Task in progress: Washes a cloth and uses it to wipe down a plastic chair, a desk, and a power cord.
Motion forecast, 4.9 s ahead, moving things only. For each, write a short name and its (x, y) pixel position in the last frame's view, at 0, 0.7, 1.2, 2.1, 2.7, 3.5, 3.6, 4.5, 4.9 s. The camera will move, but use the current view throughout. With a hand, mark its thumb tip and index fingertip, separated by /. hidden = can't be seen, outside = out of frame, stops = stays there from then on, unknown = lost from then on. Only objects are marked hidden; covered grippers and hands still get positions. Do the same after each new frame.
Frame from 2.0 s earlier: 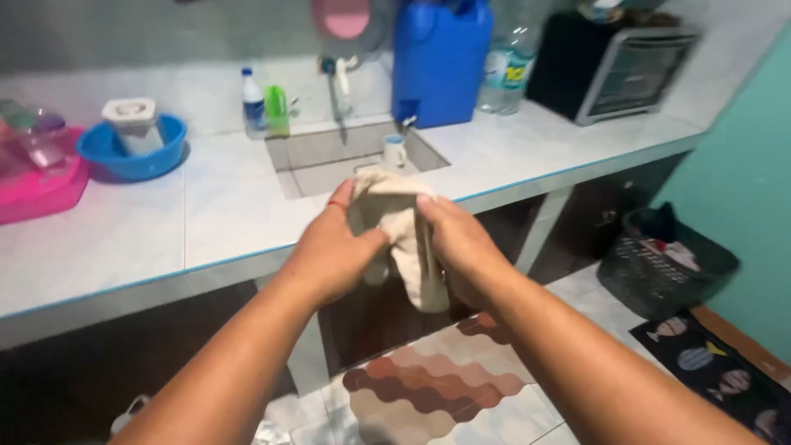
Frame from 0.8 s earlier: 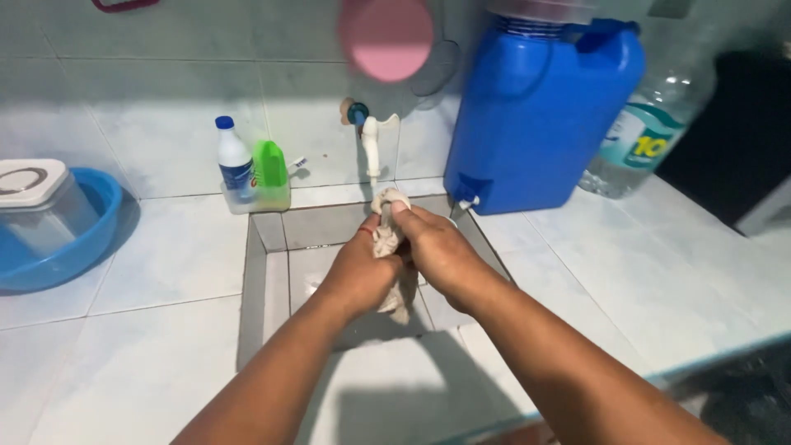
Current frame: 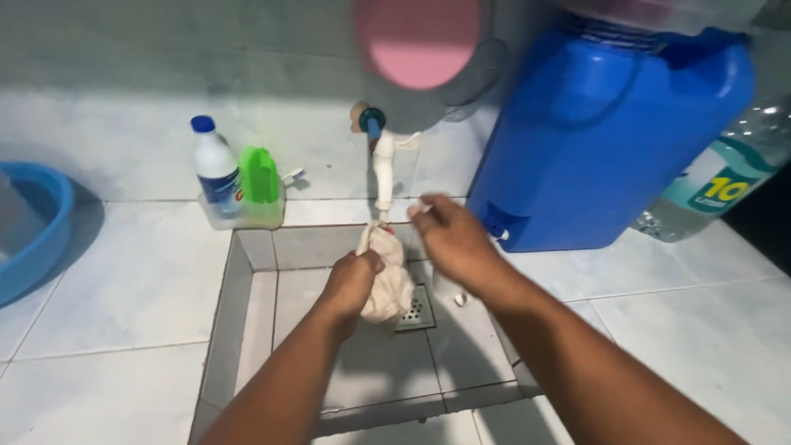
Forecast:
cream cloth with pink spots: (388, 278) (391, 277) (388, 273) (387, 264) (369, 268) (381, 274) (379, 275) (387, 266) (389, 258)
white plastic faucet handle: (407, 140) (398, 144) (399, 151) (399, 158) (399, 158) (399, 158) (399, 158) (399, 158) (393, 154)
left hand: (378, 261)/(389, 260) (379, 254)/(382, 254) (383, 237)/(389, 244) (385, 228)/(391, 238) (365, 252)/(361, 257) (381, 259)/(372, 267) (370, 252)/(362, 261) (378, 242)/(381, 245) (384, 229)/(388, 234)
right hand: (414, 211)/(422, 200) (394, 148)/(407, 124) (395, 159)/(403, 143) (391, 233)/(379, 244) (374, 244)/(370, 252) (383, 246)/(379, 246) (384, 249)/(377, 248) (397, 228)/(393, 227) (400, 158)/(395, 161)

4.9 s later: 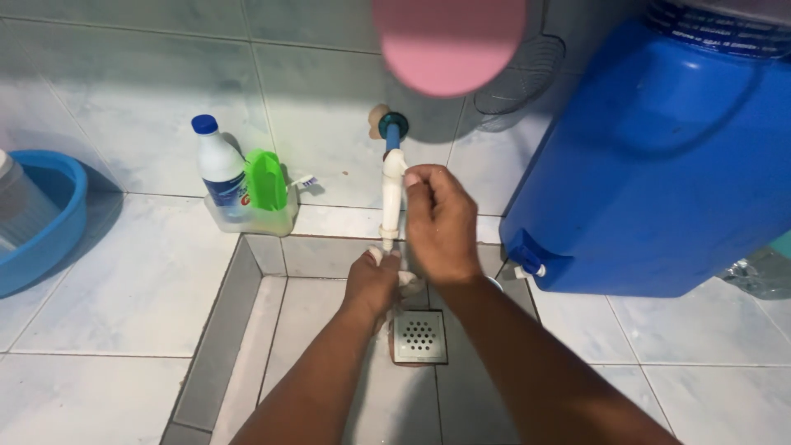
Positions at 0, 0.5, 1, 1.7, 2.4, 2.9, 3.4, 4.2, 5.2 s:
cream cloth with pink spots: (400, 284) (392, 284) (385, 275) (370, 283) (374, 303) (366, 274) (384, 279) (374, 274) (385, 283)
white plastic faucet handle: (408, 171) (422, 158) stops
left hand: (397, 251)/(403, 256) (378, 238)/(390, 251) (368, 245)/(370, 266) (370, 231)/(376, 261) (368, 289)/(377, 277) (340, 266)/(345, 256) (368, 281)/(373, 269) (348, 260)/(354, 251) (371, 302)/(369, 289)
right hand: (413, 179)/(408, 181) (434, 223)/(427, 250) (395, 254)/(383, 257) (358, 276)/(352, 297) (373, 333)/(380, 320) (352, 316)/(343, 267) (356, 321)/(383, 308) (357, 310)/(361, 262) (399, 299)/(390, 270)

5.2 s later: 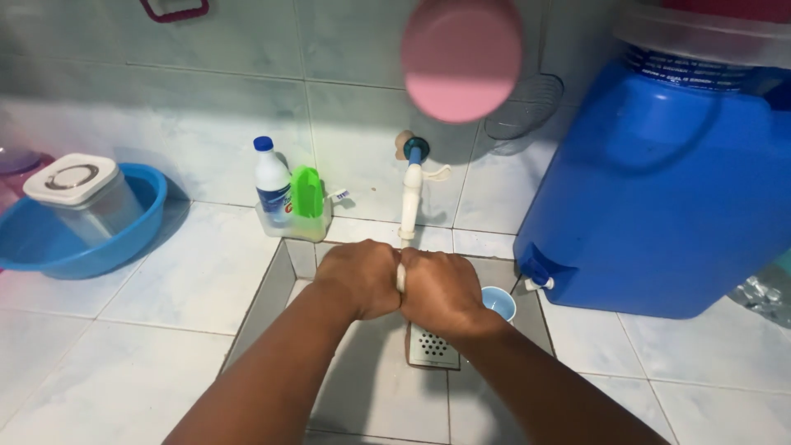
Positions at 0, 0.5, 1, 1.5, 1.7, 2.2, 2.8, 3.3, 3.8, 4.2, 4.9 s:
cream cloth with pink spots: (400, 278) (402, 298) (422, 343) (395, 313) (400, 313) (400, 317) (323, 316) outside hidden hidden hidden
left hand: (387, 292)/(386, 282) (408, 321)/(397, 305) (407, 303)/(406, 295) (375, 319)/(371, 310) (383, 330)/(380, 317) (402, 332)/(394, 317) (302, 322)/(306, 313) outside unknown
right hand: (411, 292)/(406, 268) (418, 310)/(408, 287) (401, 338)/(383, 331) (396, 322)/(398, 295) (408, 316)/(406, 288) (420, 320)/(404, 291) (326, 359)/(326, 334) outside unknown

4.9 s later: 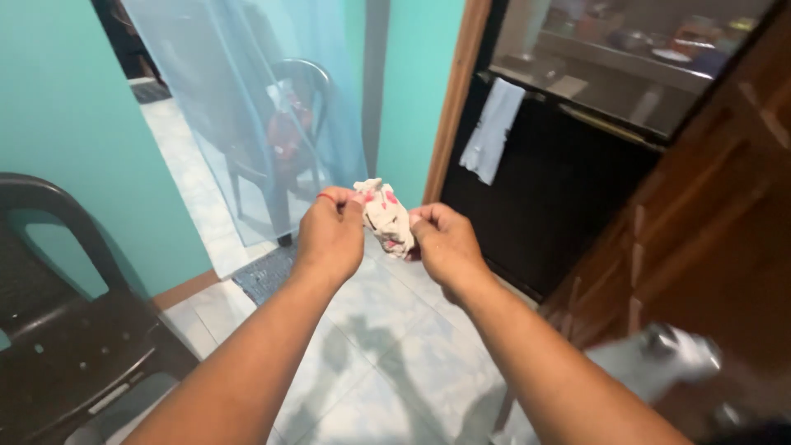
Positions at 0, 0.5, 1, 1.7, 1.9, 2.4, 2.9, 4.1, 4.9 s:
cream cloth with pink spots: (387, 219) (330, 162) (262, 116) (220, 48) (208, 44) (177, 12) outside outside outside
left hand: (355, 199)/(355, 200) (301, 118)/(305, 127) (254, 78)/(255, 86) (204, 7)/(201, 23) (196, 2)/(193, 15) outside/(169, 3) outside outside outside
right hand: (410, 217)/(403, 222) (357, 162)/(350, 156) (275, 98)/(276, 106) (225, 40)/(228, 49) (214, 36)/(217, 50) outside outside outside outside

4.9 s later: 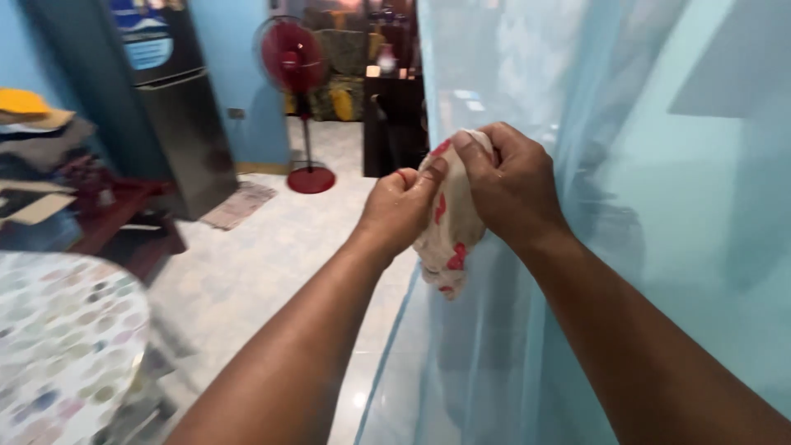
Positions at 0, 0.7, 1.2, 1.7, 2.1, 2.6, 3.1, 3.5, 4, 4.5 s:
cream cloth with pink spots: (450, 216) (465, 192) (389, 162) (386, 116) (380, 107) (362, 90) (373, 81) (380, 78) (389, 88) (397, 108)
left hand: (442, 161)/(438, 195) (474, 154)/(464, 173) (395, 127)/(389, 144) (387, 86)/(383, 104) (371, 107)/(374, 109) (350, 85)/(345, 88) (362, 63)/(364, 64) (373, 64)/(374, 65) (386, 77)/(388, 80) (392, 98)/(391, 104)
right hand: (462, 136)/(460, 151) (498, 143)/(505, 161) (423, 124)/(427, 145) (413, 78)/(420, 90) (402, 70)/(407, 84) (389, 64)/(393, 79) (402, 68)/(403, 81) (390, 70)/(395, 75) (396, 84)/(398, 89) (404, 100)/(403, 104)

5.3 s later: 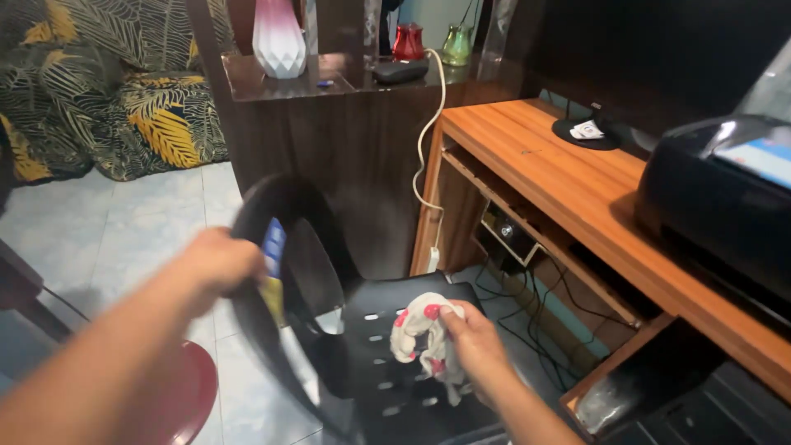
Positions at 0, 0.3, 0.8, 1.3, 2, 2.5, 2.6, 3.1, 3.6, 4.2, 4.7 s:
cream cloth with pink spots: (424, 336) (401, 344) (397, 350) (392, 345) (397, 381) (365, 360) (352, 360) (403, 299) (400, 297) (429, 319) (352, 337)
black plastic chair with stickers: (352, 336) (319, 367) (314, 362) (306, 372) stops
left hand: (258, 274)/(256, 263) (194, 278)/(200, 257) (189, 265)/(181, 240) (372, 385)/(361, 365) (378, 431)/(351, 403) (366, 424)/(334, 395) (367, 423)/(333, 398) (365, 428)/(332, 397) (364, 425)/(330, 396) stops
right hand: (446, 308)/(433, 312) (420, 321)/(409, 320) (414, 334)/(412, 318) (405, 322)/(393, 318) (382, 410)/(383, 381) (362, 398)/(357, 362) (351, 396)/(338, 370) (382, 315)/(390, 290) (380, 320)/(389, 294) (411, 347)/(418, 320) (356, 358)/(354, 337)

